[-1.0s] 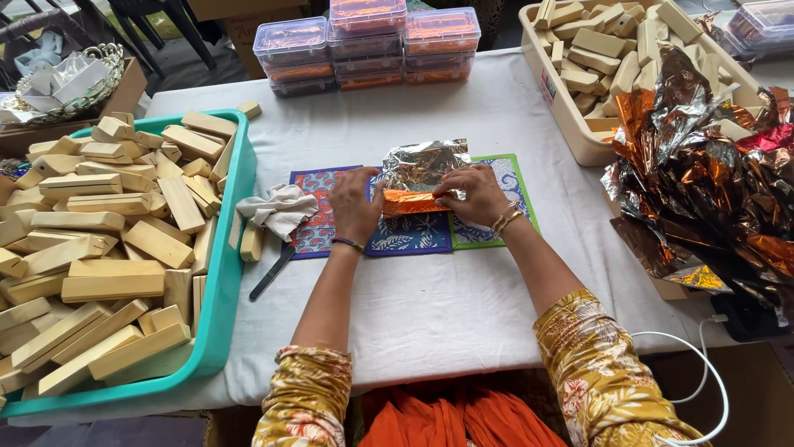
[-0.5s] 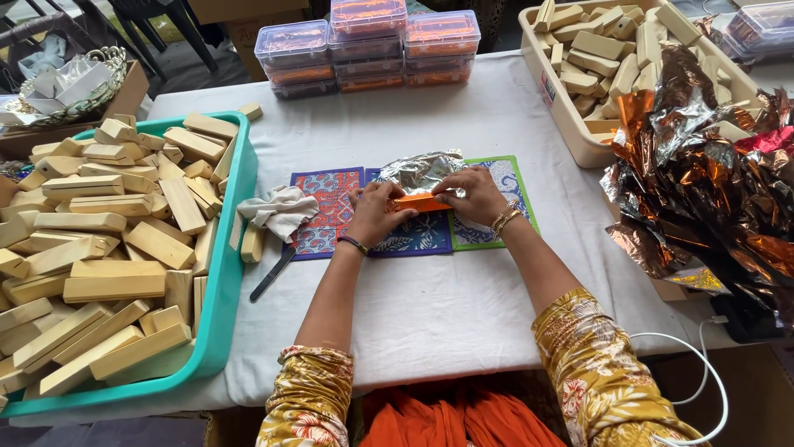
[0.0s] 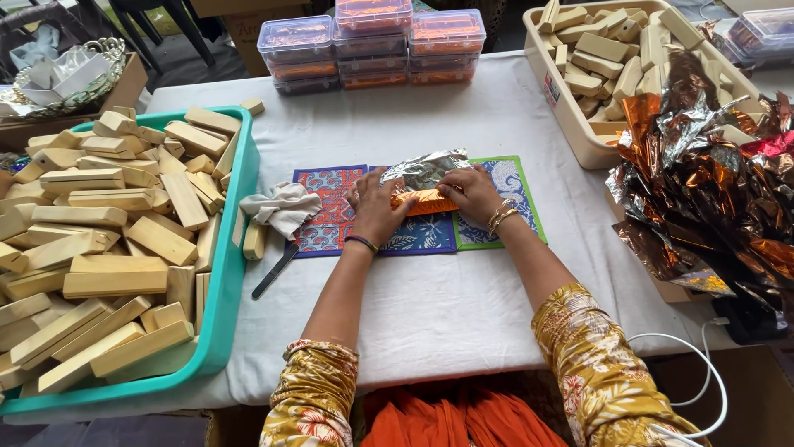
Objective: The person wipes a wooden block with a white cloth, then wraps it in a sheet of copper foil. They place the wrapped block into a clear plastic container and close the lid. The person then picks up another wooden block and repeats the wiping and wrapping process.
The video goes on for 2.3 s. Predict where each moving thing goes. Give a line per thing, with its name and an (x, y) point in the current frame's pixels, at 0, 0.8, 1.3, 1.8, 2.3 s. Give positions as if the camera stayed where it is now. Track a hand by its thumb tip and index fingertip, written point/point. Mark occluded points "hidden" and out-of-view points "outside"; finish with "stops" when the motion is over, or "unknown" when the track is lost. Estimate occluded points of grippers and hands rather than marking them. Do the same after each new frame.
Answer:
copper foil sheet around a wooden block: (423, 192) (429, 194) (424, 200) stops
left hand: (417, 202)/(402, 186) (420, 209)/(417, 189) (414, 203)/(405, 196) (412, 201)/(405, 199) (423, 223)/(412, 200)
right hand: (439, 188)/(438, 191) (438, 215)/(439, 189) (439, 204)/(438, 192) (434, 204)/(432, 190) (438, 221)/(437, 201)

